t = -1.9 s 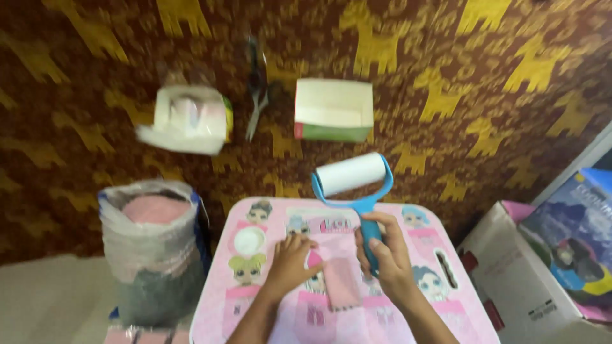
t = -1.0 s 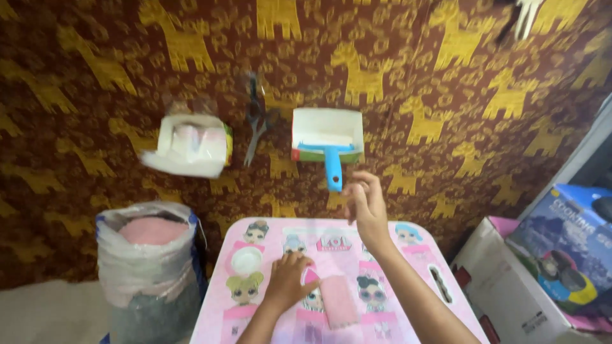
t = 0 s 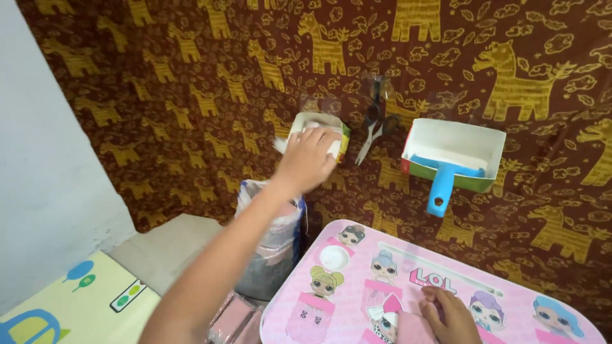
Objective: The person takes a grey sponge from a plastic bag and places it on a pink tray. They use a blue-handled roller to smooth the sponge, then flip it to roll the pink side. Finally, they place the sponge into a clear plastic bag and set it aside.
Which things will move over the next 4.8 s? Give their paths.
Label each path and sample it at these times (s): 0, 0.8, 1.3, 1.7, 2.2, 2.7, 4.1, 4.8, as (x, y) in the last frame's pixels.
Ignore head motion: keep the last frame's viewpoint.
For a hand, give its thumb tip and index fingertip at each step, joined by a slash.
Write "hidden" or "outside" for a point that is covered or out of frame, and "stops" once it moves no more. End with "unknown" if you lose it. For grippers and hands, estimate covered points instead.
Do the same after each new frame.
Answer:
pink and grey sponge cloth: (414, 331) (414, 331) (414, 331) (414, 331) (414, 331) (414, 331) (414, 331) (467, 296)
small clear plastic bag: hidden (316, 144) (309, 130) (325, 115) (376, 205) (419, 314) (419, 315) (422, 298)
left hand: (330, 153)/(342, 137) (307, 152)/(310, 144) (299, 113)/(300, 112) (315, 134)/(320, 137) (381, 242)/(381, 240) (423, 325)/(428, 326) (408, 278)/(410, 283) (408, 283)/(410, 284)
right hand: (423, 303)/(422, 291) (425, 302)/(425, 294) (426, 301)/(424, 293) (427, 300)/(426, 291) (440, 299)/(426, 292) (431, 301)/(422, 300) (433, 338)/(430, 323) (492, 299)/(498, 291)

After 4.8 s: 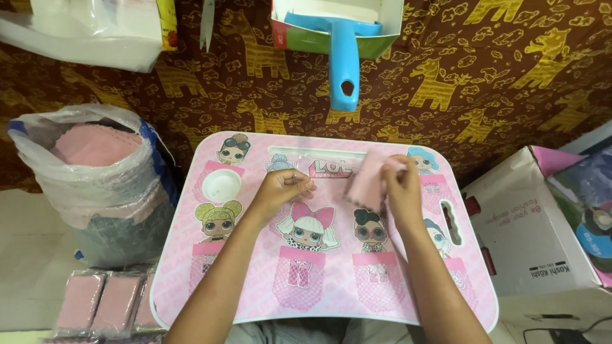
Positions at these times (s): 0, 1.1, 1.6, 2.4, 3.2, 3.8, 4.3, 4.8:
pink and grey sponge cloth: (371, 181) (365, 176) (348, 186) (337, 198) (334, 205) (326, 215) (319, 194) (321, 194)
small clear plastic bag: (327, 193) (348, 210) (346, 211) (341, 221) (335, 217) (328, 215) (320, 192) (321, 187)
left hand: (311, 183)/(312, 182) (335, 205)/(337, 199) (334, 196)/(336, 197) (329, 195)/(334, 195) (328, 202)/(332, 196) (325, 197)/(332, 190) (315, 177)/(316, 161) (314, 174)/(312, 152)
right hand: (385, 170)/(388, 160) (380, 170)/(388, 152) (354, 178)/(361, 159) (337, 194)/(339, 174) (340, 196)/(340, 190) (340, 196)/(335, 194) (333, 185)/(330, 181) (336, 183)/(340, 165)

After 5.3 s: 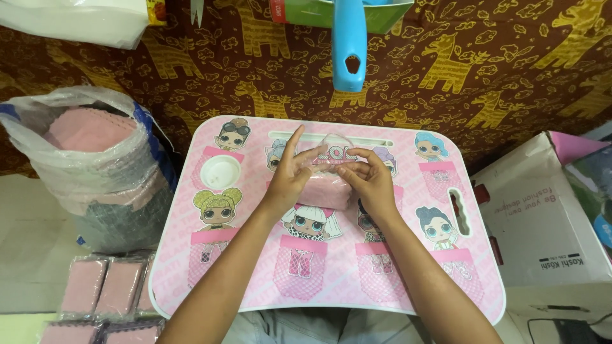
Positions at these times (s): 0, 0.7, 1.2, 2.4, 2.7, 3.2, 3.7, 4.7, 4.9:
pink and grey sponge cloth: (324, 189) (328, 177) (325, 177) (328, 175) (327, 171) (325, 164) (336, 158) (331, 159) (331, 158)
small clear plastic bag: (326, 177) (330, 172) (328, 172) (333, 175) (331, 170) (328, 163) (335, 156) (328, 159) (327, 158)
left hand: (309, 171)/(301, 126) (310, 163)/(318, 151) (313, 157)/(314, 143) (298, 155)/(307, 154) (309, 165)/(307, 147) (300, 160)/(288, 127) (338, 177)/(333, 153) (310, 173)/(311, 147) (312, 166)/(306, 142)
right hand: (336, 170)/(347, 150) (355, 159)/(360, 143) (352, 159)/(349, 150) (369, 159)/(365, 156) (360, 165)/(363, 153) (345, 168)/(351, 167) (335, 175)/(338, 154) (354, 160)/(351, 146) (354, 162)/(351, 152)

